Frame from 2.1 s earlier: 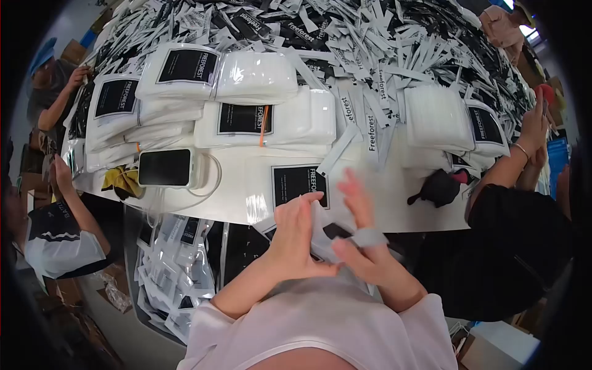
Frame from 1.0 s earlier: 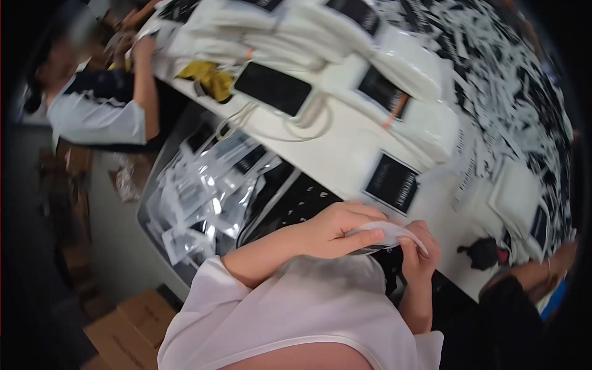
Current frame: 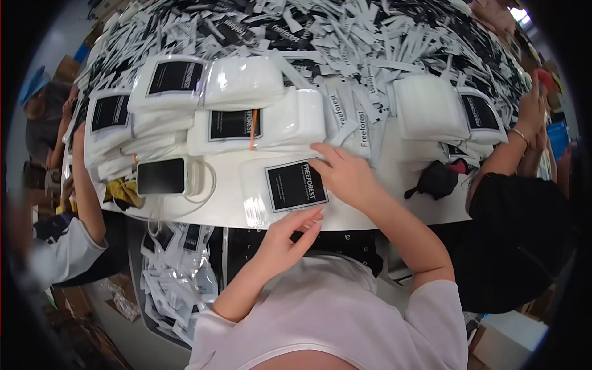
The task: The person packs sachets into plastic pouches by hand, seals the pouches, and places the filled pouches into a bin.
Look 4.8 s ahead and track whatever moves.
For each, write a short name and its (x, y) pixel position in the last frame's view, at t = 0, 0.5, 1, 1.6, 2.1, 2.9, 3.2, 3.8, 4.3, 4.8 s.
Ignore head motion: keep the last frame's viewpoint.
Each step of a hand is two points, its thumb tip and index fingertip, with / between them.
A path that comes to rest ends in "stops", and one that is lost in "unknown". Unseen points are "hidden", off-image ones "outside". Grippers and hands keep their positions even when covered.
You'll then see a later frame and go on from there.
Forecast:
black and pink cloth: (438, 180) (438, 180) (439, 178) (338, 214) (419, 179) (345, 218) (410, 187) (351, 221) (393, 211) (440, 195)
long white sachet: (340, 137) (341, 139) (353, 187) (390, 199) (373, 213) (388, 206) (383, 221) (392, 221) (382, 238) (370, 212)
left hand: (315, 229)/(319, 207) (318, 212)/(322, 198) (330, 210)/(343, 219) (352, 237)/(356, 235) (352, 246)/(348, 258) (357, 254)/(358, 250) (362, 250)/(354, 261) (350, 257)/(352, 253) (374, 257)/(362, 261) (356, 232)/(352, 248)
right hand: (325, 175)/(317, 164) (330, 172)/(327, 166) (432, 181)/(447, 175) (371, 216)/(376, 201) (448, 182)/(455, 170) (372, 223)/(377, 203) (434, 192)/(444, 180) (368, 247)/(372, 230) (405, 213)/(414, 195) (437, 218)/(447, 204)

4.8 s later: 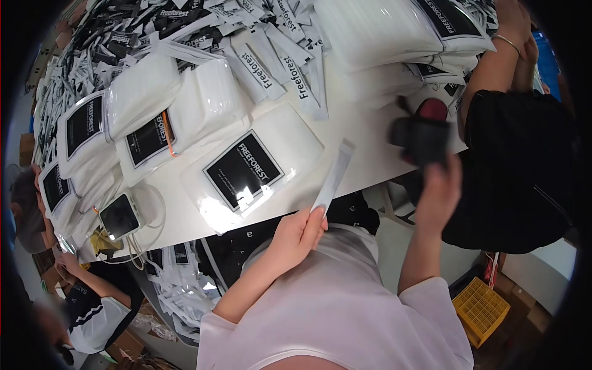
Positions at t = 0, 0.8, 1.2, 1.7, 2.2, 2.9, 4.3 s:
black and pink cloth: (422, 134) (347, 152) (353, 138) (363, 136) (390, 134) stops
long white sachet: (333, 179) (316, 205) (320, 200) (337, 188) (318, 198) outside (356, 159)
left hand: (321, 211)/(322, 229) (329, 199)/(328, 223) (326, 202)/(329, 219) (331, 205)/(330, 220) (301, 245)/(309, 250) (253, 215)/(247, 202) (247, 213)/(243, 203)
right hand: (424, 167)/(434, 145) (340, 188)/(331, 173) (353, 167)/(349, 152) (364, 161)/(359, 146) (399, 153)/(403, 132) (167, 2)/outside (352, 150)/(345, 157)

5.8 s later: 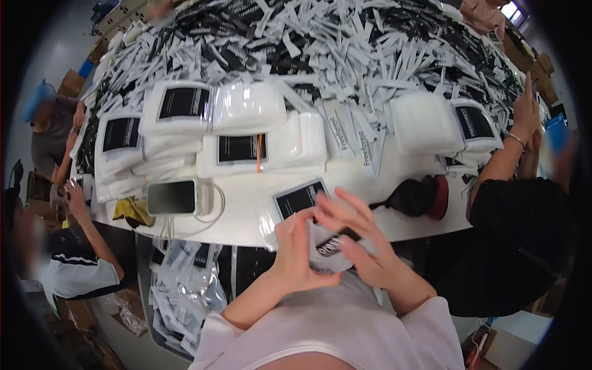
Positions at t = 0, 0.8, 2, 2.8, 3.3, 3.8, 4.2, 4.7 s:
bunch of black and white sachets: hidden hidden hidden hidden hidden (401, 170) (389, 149) (333, 115)
handful of black sachets: hidden hidden (292, 60) (338, 102) (338, 93) stops
left hand: (339, 270)/(303, 207) (325, 255)/(309, 202) (199, 276)/(197, 275) (102, 358)/(145, 360) outside (325, 231)/(324, 208) (310, 230)/(316, 212) (307, 232)/(311, 210)
right hand: (338, 242)/(322, 216) (337, 249)/(328, 236) (302, 58)/(284, 49) (345, 115)/(330, 96) (380, 186)/(383, 164) (384, 166)/(394, 162) (386, 156)/(393, 139) (343, 122)/(339, 113)

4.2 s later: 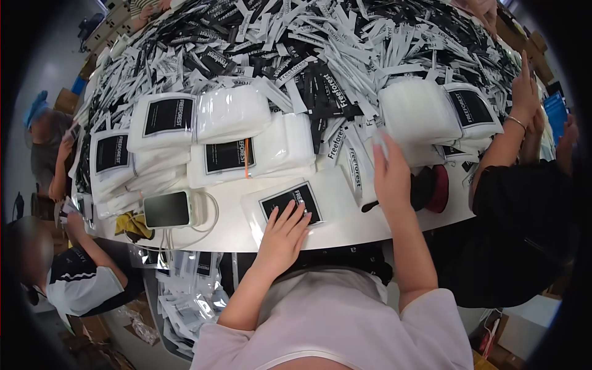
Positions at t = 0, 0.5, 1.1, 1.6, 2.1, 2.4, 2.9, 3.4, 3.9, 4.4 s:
clear pouch with black label: (294, 205) (294, 205) (282, 216) (294, 234) (289, 241) (288, 251) (286, 260) (290, 254) (296, 259) (295, 249)
bunch of black and white sachets: (380, 143) (319, 112) (392, 221) (345, 221) (343, 239) (327, 249) (331, 241) (318, 241) hidden hidden
left hand: (305, 233)/(309, 215) (302, 235)/(303, 213) (292, 238)/(305, 216) (318, 259)/(329, 245) (332, 260)/(318, 218) (316, 266)/(303, 216) (301, 270)/(295, 228) (325, 274)/(277, 218) (307, 271)/(276, 205) (306, 249)/(258, 198)
right hand: (377, 151)/(383, 133) (330, 118)/(325, 110) (373, 206)/(378, 206) (333, 225)/(339, 209) (320, 250)/(324, 230) (307, 257)/(310, 238) (312, 249)/(323, 238) (303, 252)/(292, 215) (314, 264)/(309, 254) (314, 238)/(319, 218)

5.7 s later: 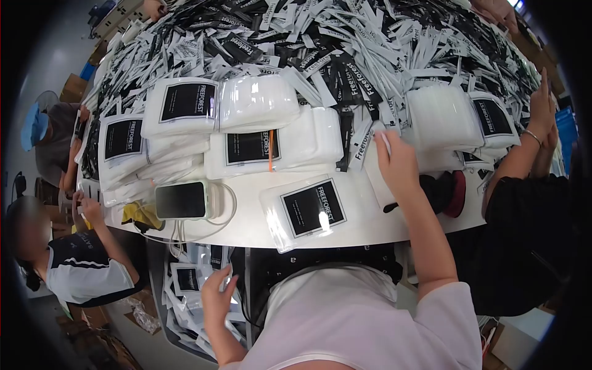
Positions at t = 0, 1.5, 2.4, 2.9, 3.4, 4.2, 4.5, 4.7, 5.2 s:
clear pouch with black label: (315, 207) (312, 260) (320, 264) (325, 261) (330, 249) (166, 265) (204, 282) stops
bunch of black and white sachets: (383, 139) (343, 259) (345, 254) hidden hidden hidden hidden hidden hidden
bunch of black and white sachets: hidden hidden hidden hidden hidden (382, 141) (354, 71) (353, 57) (412, 233)
left hand: (235, 279)/(228, 266) (340, 271)/(332, 223) (347, 272)/(293, 222) (335, 276)/(295, 205) (322, 254)/(320, 239) (216, 294)/(206, 280) (252, 281)/(243, 258) (269, 278)/(266, 257) (324, 236)/(328, 219)
right hand: (371, 142)/(380, 138) (332, 265)/(332, 249) (336, 260)/(322, 225) (345, 269)/(341, 259) (344, 244)/(341, 224) (381, 146)/(385, 134) (355, 74)/(361, 72) (353, 64)/(360, 57) (402, 218)/(404, 217)

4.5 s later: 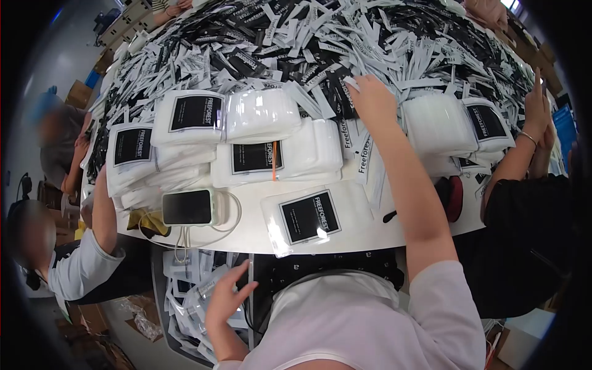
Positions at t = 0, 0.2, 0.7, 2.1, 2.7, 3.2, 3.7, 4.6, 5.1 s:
clear pouch with black label: (313, 217) (313, 217) (313, 217) hidden (326, 228) (334, 229) (335, 257) (323, 255) (328, 256)
bunch of black and white sachets: (352, 84) (350, 71) (410, 236) (457, 200) (408, 226) (375, 228) (364, 262) (358, 241) hidden
left hand: (256, 286)/(247, 263) (272, 282)/(269, 261) (325, 241)/(329, 225) unknown
right hand: (353, 87)/(358, 85) (351, 77)/(357, 71) (400, 222)/(401, 221) (453, 195)/(467, 192) (410, 217)/(411, 220) (357, 237)/(364, 221) (343, 264)/(345, 248) (350, 260)/(352, 217) (346, 268)/(345, 255)

